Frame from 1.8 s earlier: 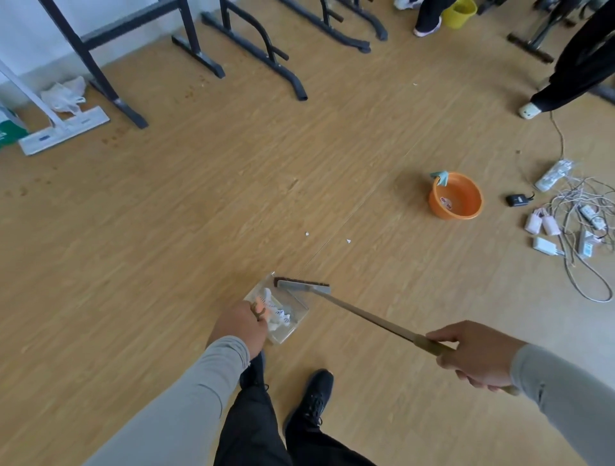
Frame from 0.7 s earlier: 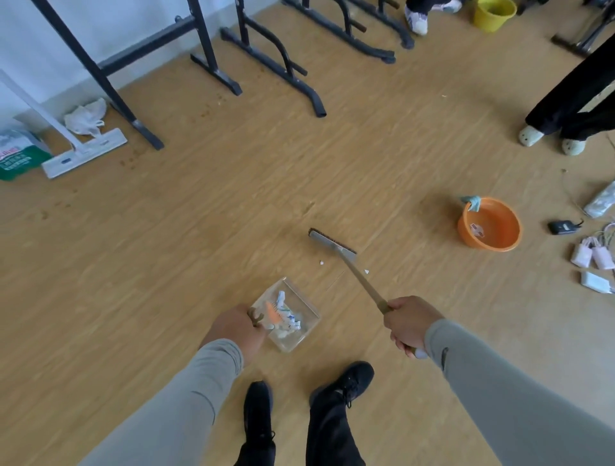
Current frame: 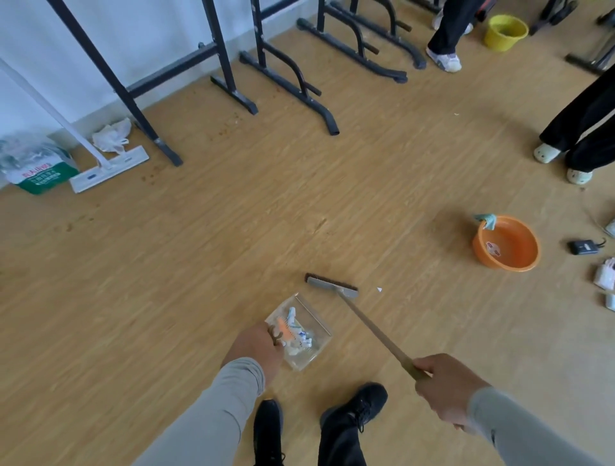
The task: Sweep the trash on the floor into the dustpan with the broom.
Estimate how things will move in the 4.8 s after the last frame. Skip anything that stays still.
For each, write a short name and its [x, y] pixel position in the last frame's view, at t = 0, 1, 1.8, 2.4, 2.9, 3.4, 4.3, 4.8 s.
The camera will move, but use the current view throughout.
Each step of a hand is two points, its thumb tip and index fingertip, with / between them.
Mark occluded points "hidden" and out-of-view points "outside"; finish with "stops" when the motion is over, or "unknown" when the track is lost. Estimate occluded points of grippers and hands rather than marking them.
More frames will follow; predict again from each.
long-handled broom: [375, 330] [463, 322] [446, 342] [446, 352] [466, 361] [473, 337] [558, 136] [558, 49]
clear long-handled dustpan: [298, 332] [359, 321] [365, 320] [363, 320] [358, 321] [336, 288] [452, 113] [467, 57]
left hand: [276, 338]/[275, 337] [339, 328]/[338, 332] [342, 316]/[339, 317] [341, 319]/[337, 317] [320, 319]/[314, 315] [285, 286]/[281, 283] [392, 140]/[377, 141] [425, 61]/[412, 66]
right hand: [424, 381]/[410, 364] [496, 389]/[484, 388] [490, 409]/[476, 404] [505, 430]/[484, 407] [569, 457]/[544, 419] [575, 437]/[556, 412] outside/[602, 174] [591, 77]/[591, 81]

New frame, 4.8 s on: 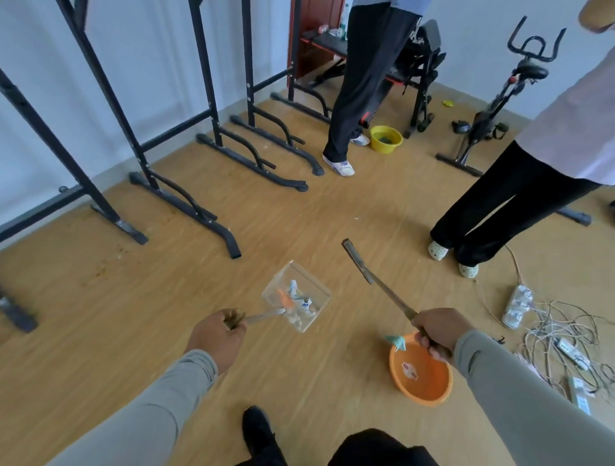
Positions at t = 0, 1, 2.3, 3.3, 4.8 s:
long-handled broom: [382, 286] [380, 189] [223, 283] [237, 326] [216, 232]
clear long-handled dustpan: [295, 297] [321, 203] [168, 358] [172, 362] [130, 308]
left hand: [243, 318]/[236, 311] [290, 225]/[285, 225] [136, 392]/[133, 393] [145, 375]/[146, 376] [74, 362]/[77, 377]
right hand: [417, 326]/[417, 334] [396, 201]/[395, 209] [267, 285]/[260, 287] [284, 326]/[278, 329] [271, 240]/[271, 243]

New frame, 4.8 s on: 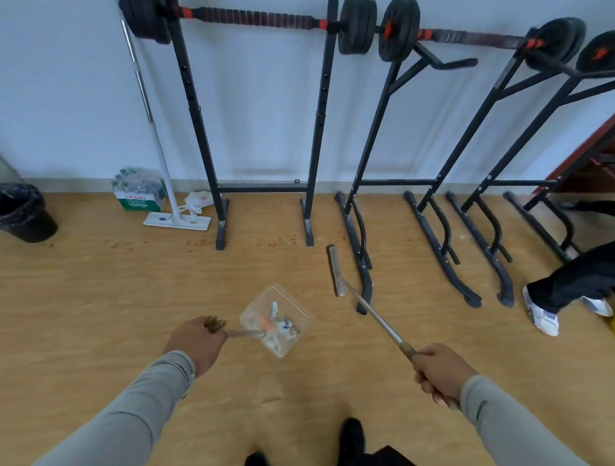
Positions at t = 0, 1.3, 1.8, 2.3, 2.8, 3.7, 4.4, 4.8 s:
long-handled broom: [375, 314] [440, 267] [478, 305] [431, 324] [416, 279] [391, 274] [404, 312] [391, 336]
clear long-handled dustpan: [276, 321] [400, 293] [379, 310] [345, 326] [340, 321] [341, 317] [340, 322] [340, 324]
left hand: [224, 329]/[217, 340] [362, 304]/[353, 305] [347, 315]/[334, 315] [323, 328]/[313, 327] [323, 319]/[320, 323] [322, 313]/[319, 317] [324, 317]/[321, 324] [324, 318]/[322, 325]
right hand: [419, 368]/[416, 371] [470, 298]/[462, 299] [548, 329]/[526, 324] [489, 353]/[471, 345] [466, 306]/[455, 302] [433, 300]/[423, 294] [462, 346]/[451, 337] [444, 366]/[433, 359]

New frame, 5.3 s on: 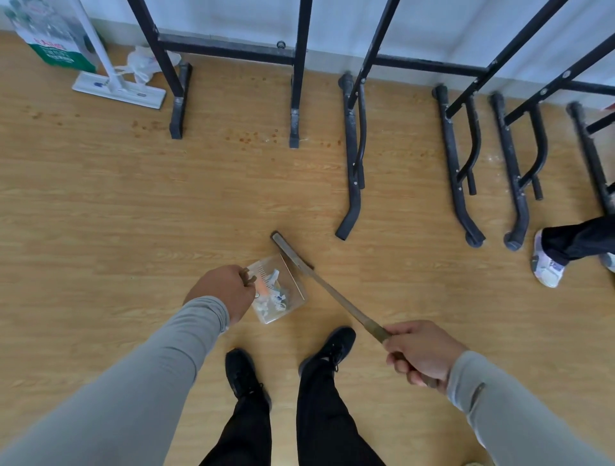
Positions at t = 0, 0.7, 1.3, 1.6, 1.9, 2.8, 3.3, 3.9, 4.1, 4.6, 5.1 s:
long-handled broom: [336, 295] [353, 293] [355, 282] [326, 213] [323, 204] [301, 106] [271, 45] [270, 36] [269, 61] [270, 42] [248, 60]
clear long-handled dustpan: [275, 289] [271, 298] [237, 300] [187, 272] [166, 235] [182, 132] [161, 94] [198, 91] [199, 90] [198, 88] [193, 90]
left hand: [247, 278]/[244, 283] [245, 292]/[243, 293] [169, 308]/[166, 295] [85, 296]/[86, 294] [49, 268]/[50, 276] [92, 152]/[93, 173] [109, 113]/[109, 127] [179, 102]/[175, 111] [171, 91]/[171, 102] [172, 90]/[175, 99] [169, 89]/[173, 97]
right hand: [391, 347]/[380, 328] [417, 347]/[404, 329] [451, 360]/[430, 348] [415, 303]/[397, 292] [396, 302]/[390, 305] [369, 158]/[364, 166] [329, 73]/[321, 81] [312, 49]/[304, 57] [302, 80]/[301, 85] [332, 27]/[321, 32] [317, 43]/[305, 52]

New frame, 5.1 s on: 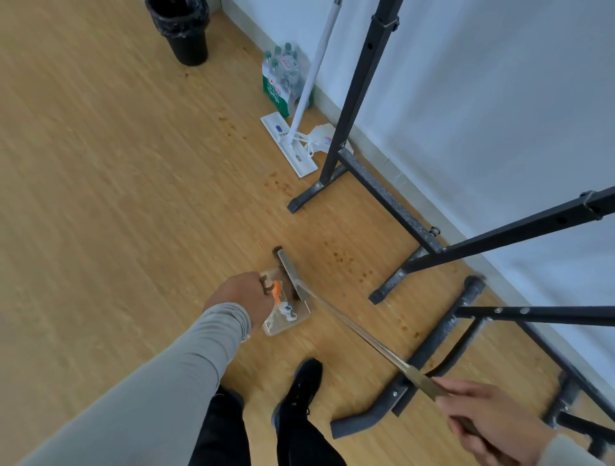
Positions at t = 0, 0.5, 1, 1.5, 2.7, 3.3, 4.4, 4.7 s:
long-handled broom: [357, 329] [346, 337] [317, 290] [210, 278] [220, 169] [144, 156] [135, 147] [223, 184]
clear long-handled dustpan: [285, 302] [275, 306] [203, 319] [43, 290] [22, 154] outside outside [71, 111]
left hand: [266, 286]/[262, 294] [261, 288]/[257, 297] [134, 324]/[138, 318] outside outside outside outside outside/[4, 100]
right hand: [437, 420]/[419, 397] [413, 440]/[400, 415] [385, 397]/[377, 390] [274, 341]/[277, 365] [270, 223]/[271, 227] [166, 192]/[162, 197] [124, 216]/[140, 206] [208, 242]/[211, 238]

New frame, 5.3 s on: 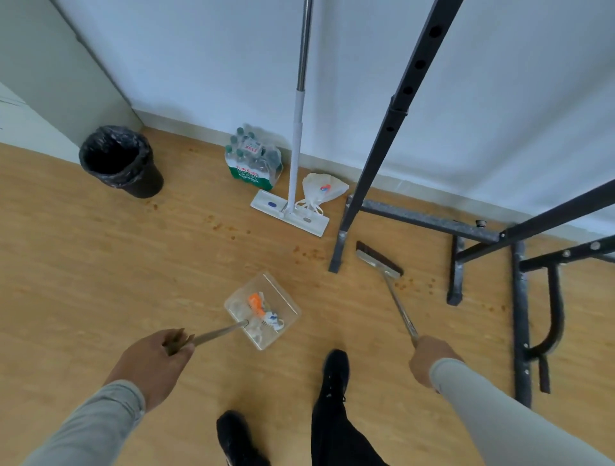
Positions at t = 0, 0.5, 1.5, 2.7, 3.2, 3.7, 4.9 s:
long-handled broom: [396, 298] [338, 358] [393, 389] [464, 273] [461, 281] [450, 287] outside
clear long-handled dustpan: [261, 310] [195, 336] [249, 358] [358, 300] [355, 301] [352, 302] [232, 380]
left hand: [191, 345]/[184, 338] [104, 359]/[104, 349] [157, 365]/[159, 355] [276, 306]/[275, 296] unknown
right hand: [430, 362]/[420, 351] [415, 459]/[398, 429] outside/[462, 465] [488, 332]/[481, 325] [494, 354]/[490, 339] [470, 363]/[463, 337] outside

